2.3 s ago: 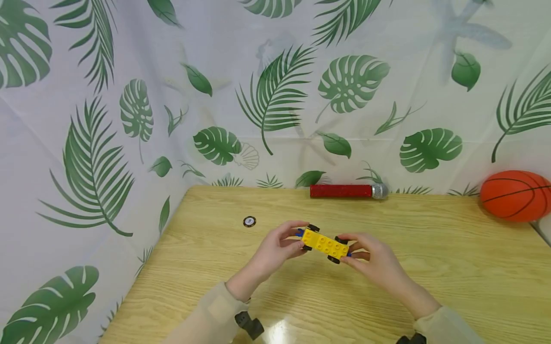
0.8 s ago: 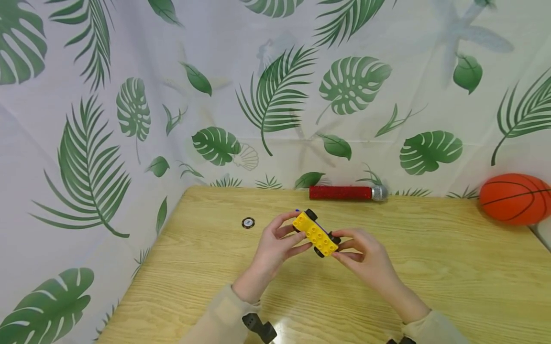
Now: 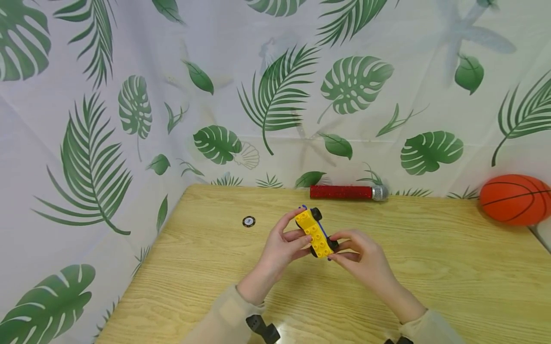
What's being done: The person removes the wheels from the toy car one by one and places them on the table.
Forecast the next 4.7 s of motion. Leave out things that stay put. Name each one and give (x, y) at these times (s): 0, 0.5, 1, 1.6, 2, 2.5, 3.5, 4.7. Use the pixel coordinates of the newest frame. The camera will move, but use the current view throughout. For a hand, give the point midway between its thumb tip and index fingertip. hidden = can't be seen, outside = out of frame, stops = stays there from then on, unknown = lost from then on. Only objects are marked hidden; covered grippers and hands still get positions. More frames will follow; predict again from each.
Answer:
yellow and blue toy car: (315, 234) (315, 237) (322, 245) (324, 250) (322, 251) (319, 253) (317, 258) (318, 259)
black toy wheel: (316, 214) (318, 218) (329, 227) (333, 232) (333, 235) (331, 238) (331, 243) (332, 246)
black toy wheel: (332, 246) (331, 249) (335, 261) (335, 269) (332, 270) (328, 272) (326, 277) (326, 279)
left hand: (313, 218) (313, 220) (321, 226) (325, 229) (327, 233) (327, 235) stops
right hand: (335, 243) (337, 231) (336, 221) (334, 224) (333, 226) (333, 231) (331, 236) (333, 238)

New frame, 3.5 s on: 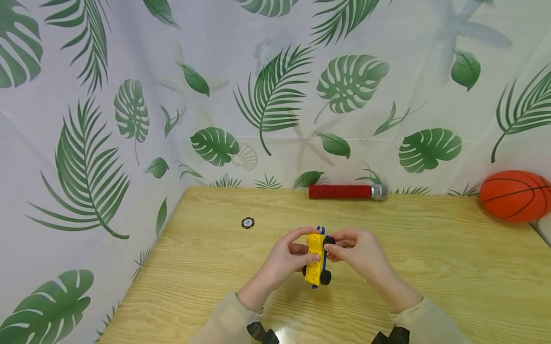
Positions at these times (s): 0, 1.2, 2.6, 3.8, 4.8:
yellow and blue toy car: (316, 258) (317, 259) (304, 244) (298, 241) (297, 240)
black toy wheel: (329, 243) (330, 246) (337, 241) (331, 257) (331, 262)
black toy wheel: (325, 277) (325, 279) (320, 257) (313, 253) (311, 253)
left hand: (325, 237) (326, 239) (303, 221) (295, 219) (296, 221)
right hand: (330, 236) (332, 238) (338, 231) (336, 249) (334, 238)

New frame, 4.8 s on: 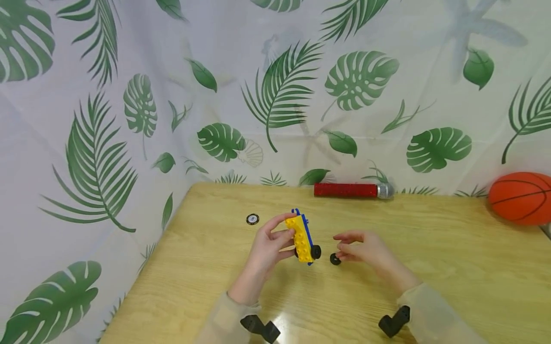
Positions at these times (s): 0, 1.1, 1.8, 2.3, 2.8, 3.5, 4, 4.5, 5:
yellow and blue toy car: (302, 238) (311, 237) (313, 238) (315, 237) (315, 240) (313, 242) (314, 242) (313, 236) (311, 234)
black toy wheel: (316, 251) (326, 252) (328, 252) (329, 252) (329, 254) (326, 257) (326, 256) (332, 249) (338, 244)
left hand: (302, 218) (315, 221) (319, 223) (319, 223) (321, 224) (321, 225) (321, 225) (319, 221) (317, 221)
right hand: (339, 237) (326, 241) (328, 242) (329, 243) (329, 246) (328, 249) (329, 249) (334, 241) (339, 233)

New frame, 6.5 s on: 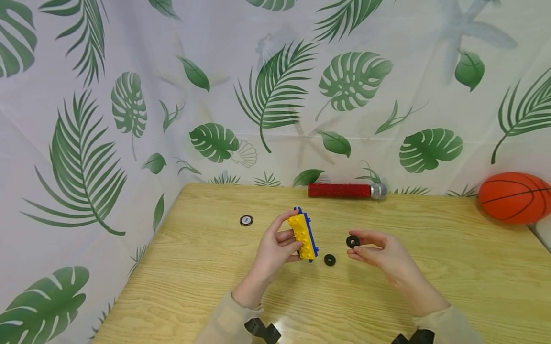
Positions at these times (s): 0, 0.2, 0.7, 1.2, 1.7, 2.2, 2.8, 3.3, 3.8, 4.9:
black toy wheel: (353, 242) (355, 243) (362, 249) (365, 252) (369, 255) (371, 256) (366, 258) stops
right hand: (354, 234) (356, 236) (361, 242) (366, 247) (369, 249) (371, 250) (368, 251) (368, 251) (368, 252) (360, 228)

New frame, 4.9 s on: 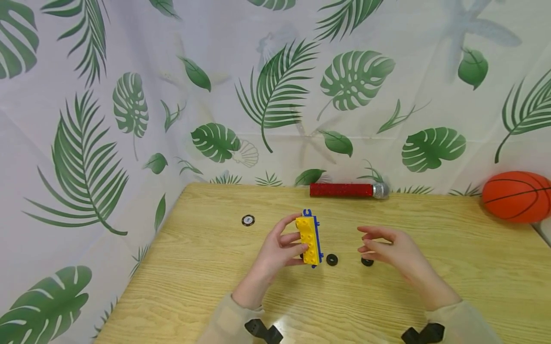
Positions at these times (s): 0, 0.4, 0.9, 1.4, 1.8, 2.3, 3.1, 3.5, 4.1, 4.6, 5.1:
yellow and blue toy car: (310, 239) (316, 243) (318, 245) (322, 246) (322, 246) (323, 246) (326, 244) (326, 243) (327, 246) (326, 244) (323, 241)
left hand: (310, 224) (317, 227) (318, 228) (322, 229) (323, 229) (322, 228) (324, 237) (325, 239) (326, 241) (321, 236) (316, 230)
right hand: (362, 228) (357, 226) (347, 224) (336, 228) (331, 231) (332, 231) (333, 230) (335, 230) stops

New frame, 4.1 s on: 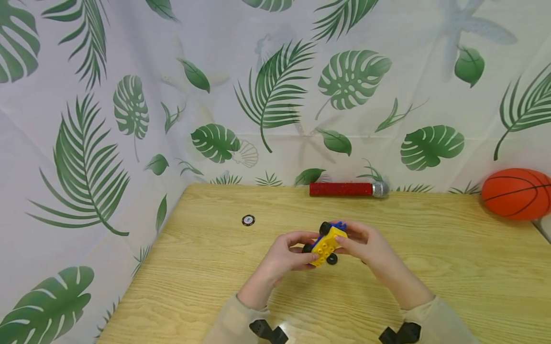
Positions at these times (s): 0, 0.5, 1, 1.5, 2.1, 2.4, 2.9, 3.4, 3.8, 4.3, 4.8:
left hand: (325, 240) (320, 235) (316, 229) (313, 232) (313, 225) (312, 219) (316, 221) (316, 222) (316, 223) (317, 224) (319, 227)
right hand: (336, 225) (337, 227) (338, 229) (335, 234) (334, 238) (333, 235) (333, 237) (332, 241) (331, 244) (332, 247) (333, 250)

